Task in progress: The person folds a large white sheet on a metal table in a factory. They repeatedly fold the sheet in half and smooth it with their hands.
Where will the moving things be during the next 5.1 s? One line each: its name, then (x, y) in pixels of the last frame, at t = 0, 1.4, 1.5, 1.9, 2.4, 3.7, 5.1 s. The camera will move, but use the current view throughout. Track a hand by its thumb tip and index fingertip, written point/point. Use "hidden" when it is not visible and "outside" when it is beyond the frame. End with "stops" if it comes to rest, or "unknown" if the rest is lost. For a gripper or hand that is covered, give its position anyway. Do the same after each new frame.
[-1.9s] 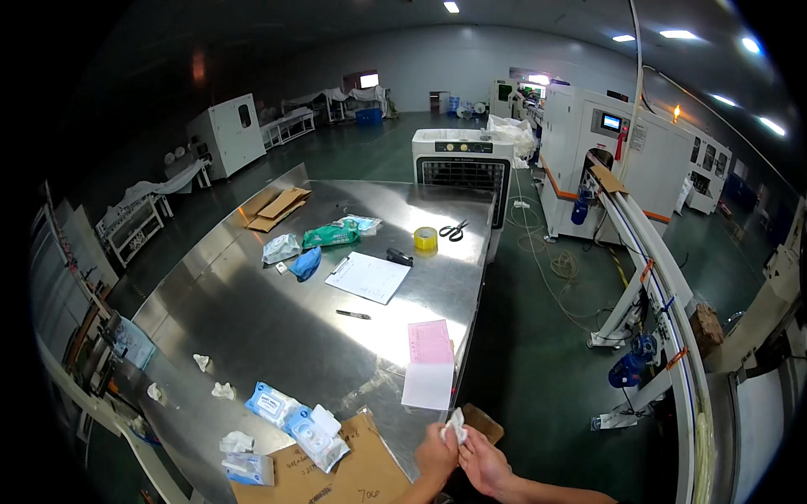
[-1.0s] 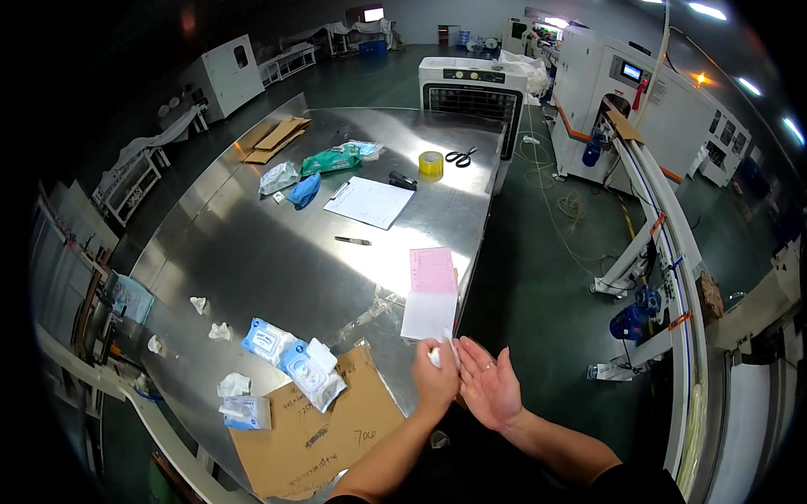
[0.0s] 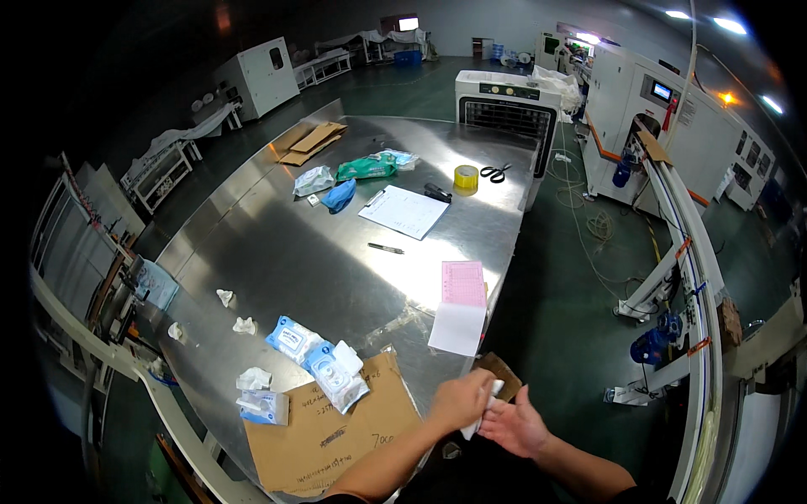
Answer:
crumpled white wet wipe: (485, 401) (490, 375) (512, 355) (465, 406) (459, 372) (489, 413) (472, 392)
left hand: (489, 383)/(488, 379) (447, 368)/(501, 366) (458, 373)/(499, 368) (491, 433)/(505, 416) (460, 365)/(455, 356) (488, 406)/(487, 410) (458, 377)/(485, 369)
right hand: (524, 384)/(471, 400) (487, 387)/(491, 373) (507, 359)/(514, 349) (464, 410)/(466, 400) (521, 361)/(474, 370) (474, 413)/(474, 363) (474, 402)/(471, 383)

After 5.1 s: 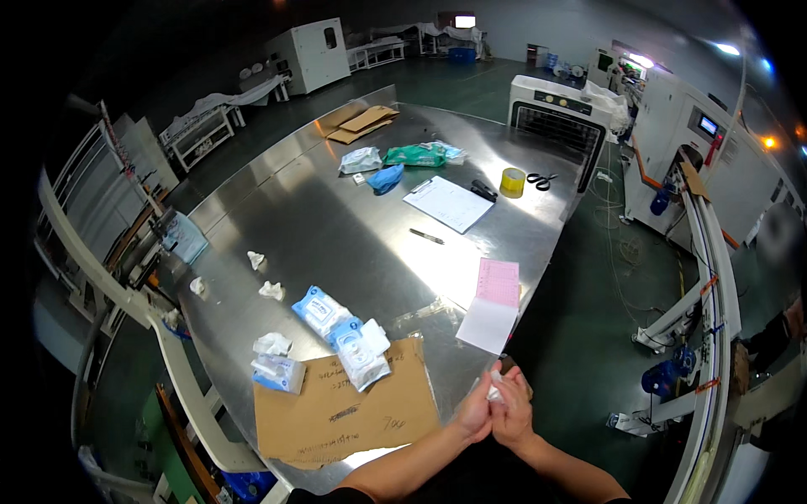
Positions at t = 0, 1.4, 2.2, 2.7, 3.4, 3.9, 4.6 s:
crumpled white wet wipe: (496, 388) hidden outside outside (252, 503) hidden hidden
left hand: (484, 371)/(510, 368) (410, 446)/(412, 434) outside outside outside outside outside
right hand: (497, 397)/(498, 379) (390, 438)/(385, 445) outside outside (255, 497)/(252, 493) outside unknown

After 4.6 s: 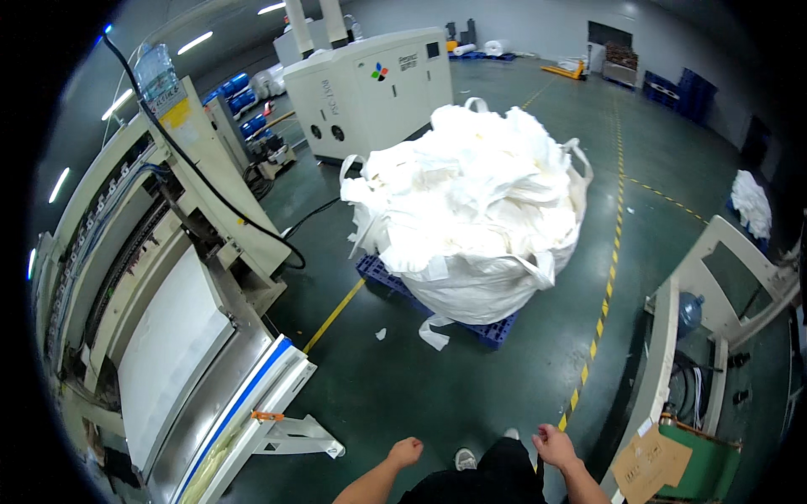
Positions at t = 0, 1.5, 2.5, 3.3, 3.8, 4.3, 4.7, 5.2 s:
white fabric scrap sheet: (410, 233) (419, 220) (422, 171) (423, 189) (424, 155) (412, 170) (408, 174) (423, 173)
left hand: (419, 446)/(418, 446) (410, 221)/(406, 235) (436, 182)/(432, 177) (431, 236)/(437, 232) (441, 173)/(426, 160) (399, 180)/(413, 172) (424, 178)/(428, 178) (418, 177)/(422, 184)
right hand: (532, 440)/(539, 429) (429, 238)/(427, 240) (446, 170)/(446, 175) (436, 181)/(446, 184) (450, 160)/(438, 164) (444, 153)/(414, 158) (416, 208)/(416, 218) (425, 177)/(420, 155)

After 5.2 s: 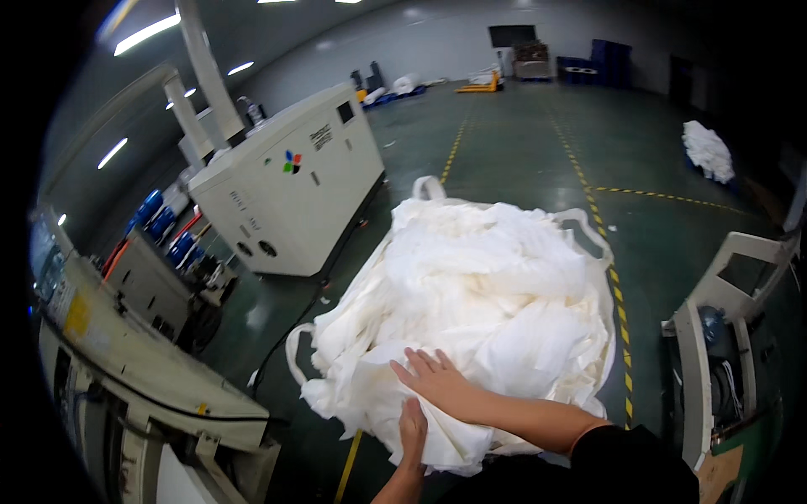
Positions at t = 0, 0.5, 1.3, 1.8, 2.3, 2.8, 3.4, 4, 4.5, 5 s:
left hand: (412, 401)/(416, 394) (419, 402)/(416, 394) (499, 403)/(480, 374) outside outside outside unknown
right hand: (420, 394)/(401, 364) (432, 393)/(417, 360) (487, 248)/(494, 219) (495, 276)/(492, 257) outside outside unknown

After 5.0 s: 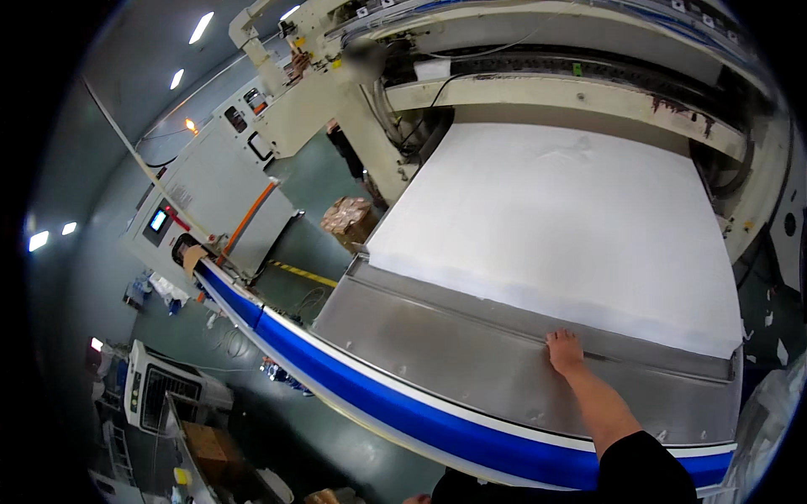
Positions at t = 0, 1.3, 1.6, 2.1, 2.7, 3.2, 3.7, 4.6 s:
left hand: (431, 501)/(430, 499) (361, 393)/(361, 388) (371, 392)/(370, 389) (377, 397)/(375, 393) stops
right hand: (550, 344)/(552, 340) (541, 443)/(544, 441) (549, 457)/(553, 457) (532, 468)/(534, 467) stops

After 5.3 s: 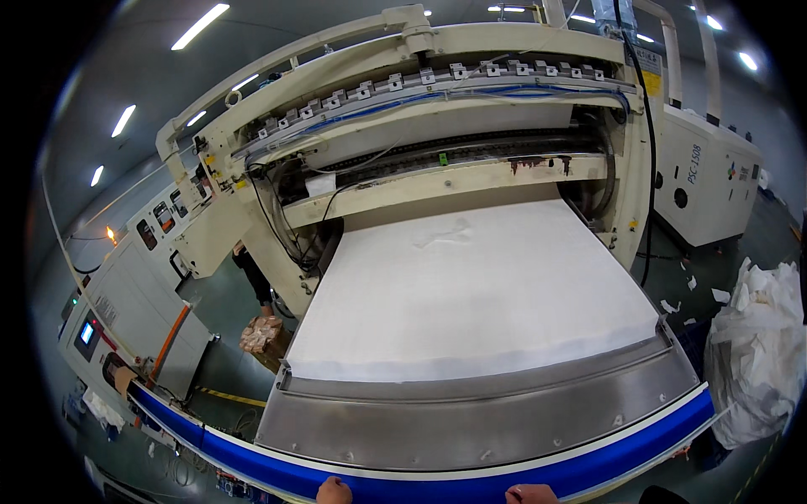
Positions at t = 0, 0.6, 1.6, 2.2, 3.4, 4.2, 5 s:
left hand: (340, 484)/(339, 483) (341, 485)/(339, 484) (341, 485)/(339, 483) (341, 485)/(339, 483) (342, 485)/(339, 483) (349, 488)/(347, 485) (341, 428)/(336, 418)

